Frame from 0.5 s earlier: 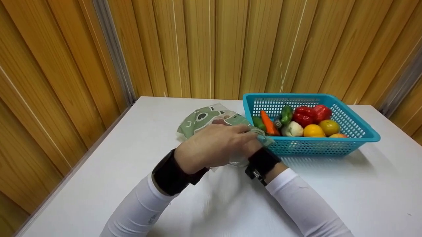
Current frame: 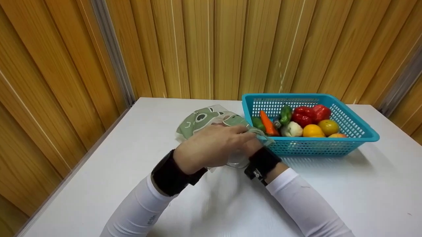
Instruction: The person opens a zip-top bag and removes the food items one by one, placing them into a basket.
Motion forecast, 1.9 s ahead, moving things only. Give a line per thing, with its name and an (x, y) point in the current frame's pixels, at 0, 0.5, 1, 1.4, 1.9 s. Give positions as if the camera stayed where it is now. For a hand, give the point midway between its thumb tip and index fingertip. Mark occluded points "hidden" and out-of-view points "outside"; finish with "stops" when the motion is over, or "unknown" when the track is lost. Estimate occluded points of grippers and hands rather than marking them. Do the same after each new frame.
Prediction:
green frog-print zip-top bag: (212, 120) (218, 128) (220, 130) (215, 128) (214, 125)
red bell pepper: hidden hidden (222, 132) (224, 132) (246, 128)
left hand: (245, 150) (230, 130) (227, 127) (220, 119) (217, 121)

